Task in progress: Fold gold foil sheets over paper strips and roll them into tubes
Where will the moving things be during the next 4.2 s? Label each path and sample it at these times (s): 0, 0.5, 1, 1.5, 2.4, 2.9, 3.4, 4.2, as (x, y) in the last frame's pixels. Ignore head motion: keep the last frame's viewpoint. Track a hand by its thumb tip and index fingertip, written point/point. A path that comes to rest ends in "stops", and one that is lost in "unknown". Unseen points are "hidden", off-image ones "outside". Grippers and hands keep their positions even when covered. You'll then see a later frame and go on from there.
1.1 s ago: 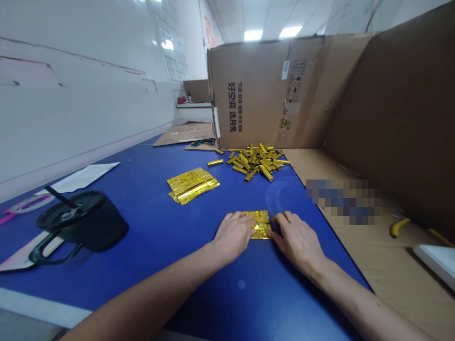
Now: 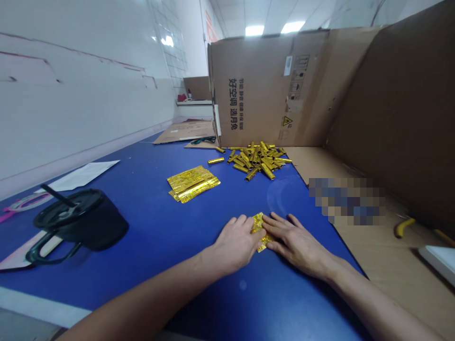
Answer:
left hand: (260, 243)/(262, 235) (270, 268)/(270, 241) (272, 286)/(278, 250) (272, 287)/(277, 250) (281, 305)/(277, 251) (281, 304)/(274, 252) stops
right hand: (269, 243)/(259, 228) (275, 234)/(265, 221) (275, 234)/(265, 221) (281, 221)/(273, 211) unknown

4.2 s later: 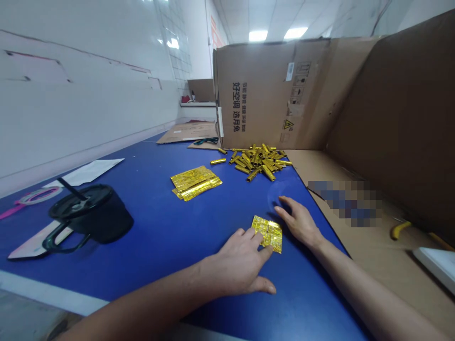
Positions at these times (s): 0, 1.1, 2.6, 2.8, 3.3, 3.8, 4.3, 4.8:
gold foil sheet: (267, 233) (263, 230) (265, 223) (265, 222) (267, 223) (268, 225) (268, 228) (269, 229)
left hand: (278, 294)/(274, 249) (263, 250)/(265, 243) (267, 238)/(266, 237) (265, 238)/(266, 236) (269, 237)/(267, 237) (269, 239)/(268, 241) (262, 238)/(263, 241) (261, 234)/(266, 236)
right hand: (277, 208)/(278, 200) (277, 248)/(275, 246) (279, 239)/(273, 242) (280, 235)/(272, 239) (278, 233)/(277, 240) (278, 239)/(274, 246) (278, 239)/(270, 243) (279, 236)/(275, 240)

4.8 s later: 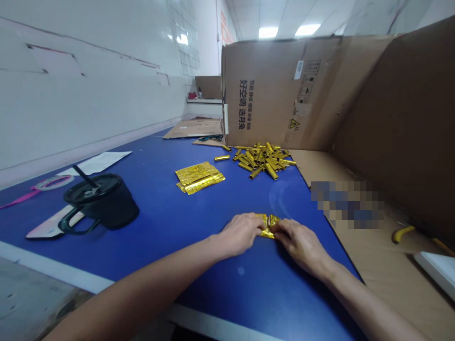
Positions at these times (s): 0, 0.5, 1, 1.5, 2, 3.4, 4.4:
left hand: (260, 230)/(265, 232) (260, 230)/(262, 230) (260, 231)/(265, 229) (262, 238)/(264, 234) (263, 241)/(270, 235) (261, 228)/(264, 227) (260, 218)/(262, 221)
right hand: (278, 233)/(273, 236) (279, 232)/(276, 237) (278, 231)/(278, 230) (278, 232)/(272, 232) (278, 230)/(270, 230) (276, 233)/(270, 229) (276, 222)/(271, 224)

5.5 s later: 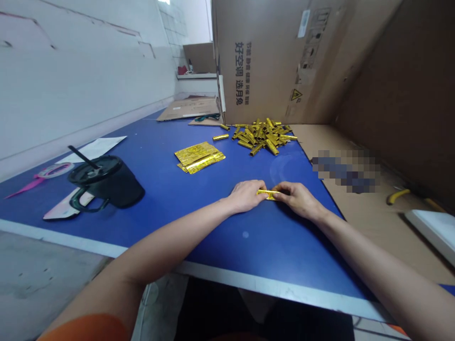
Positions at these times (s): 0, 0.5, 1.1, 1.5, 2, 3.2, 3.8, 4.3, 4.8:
left hand: (267, 194)/(265, 194) (268, 193)/(266, 193) (263, 193)/(263, 192) (264, 193)/(262, 192) (265, 198)/(261, 194) (256, 194)/(257, 196) (259, 193)/(259, 195) (259, 193)/(258, 196) (258, 187)/(257, 191)
right hand: (274, 194)/(271, 195) (275, 193)/(272, 195) (276, 192)/(275, 196) (277, 192)/(275, 196) (277, 193)/(275, 198) (272, 191)/(269, 198) (273, 192)/(269, 198) (273, 191)/(271, 197) (276, 181)/(276, 190)

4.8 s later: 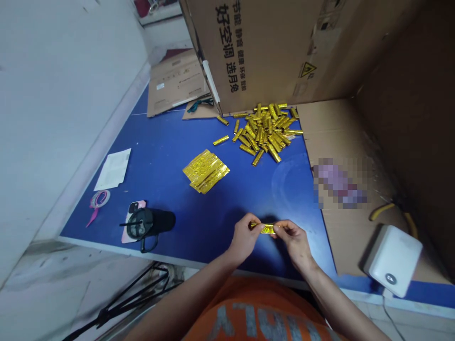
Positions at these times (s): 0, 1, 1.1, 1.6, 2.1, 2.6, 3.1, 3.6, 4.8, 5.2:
gold foil sheet: (266, 228) (269, 233) (269, 234) (268, 237) (270, 238) (271, 239) (272, 239) (269, 242) stops
left hand: (261, 225)/(260, 228) (266, 227)/(266, 232) (265, 227)/(266, 233) (264, 229)/(266, 234) (265, 229)/(267, 235) (264, 231)/(267, 236) (260, 230)/(266, 235) (262, 234)/(266, 238) (261, 236)/(265, 242) (260, 237)/(262, 238)
right hand: (274, 226)/(275, 228) (278, 230)/(277, 236) (279, 230)/(277, 237) (272, 233)/(273, 240) (276, 234)/(276, 244) (276, 233)/(278, 245) (269, 239)/(272, 252) (276, 238)/(277, 255) (279, 238)/(278, 256) (276, 243)/(280, 254)

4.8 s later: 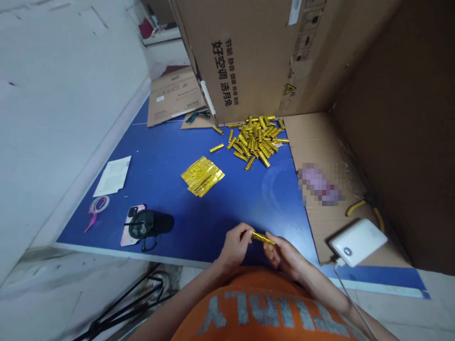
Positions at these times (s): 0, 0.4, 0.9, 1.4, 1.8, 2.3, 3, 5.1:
left hand: (251, 231)/(255, 236) (251, 232)/(252, 233) (249, 238)/(253, 234) (251, 233)/(252, 229) (256, 237)/(257, 228) (257, 232)/(255, 230) (251, 239)/(256, 232) (253, 240)/(256, 234)
right hand: (267, 232)/(266, 248) (263, 236)/(267, 246) (265, 232)/(265, 242) (267, 230)/(264, 241) (269, 228)/(266, 241) (265, 236)/(264, 232) (263, 239)/(263, 233) unknown

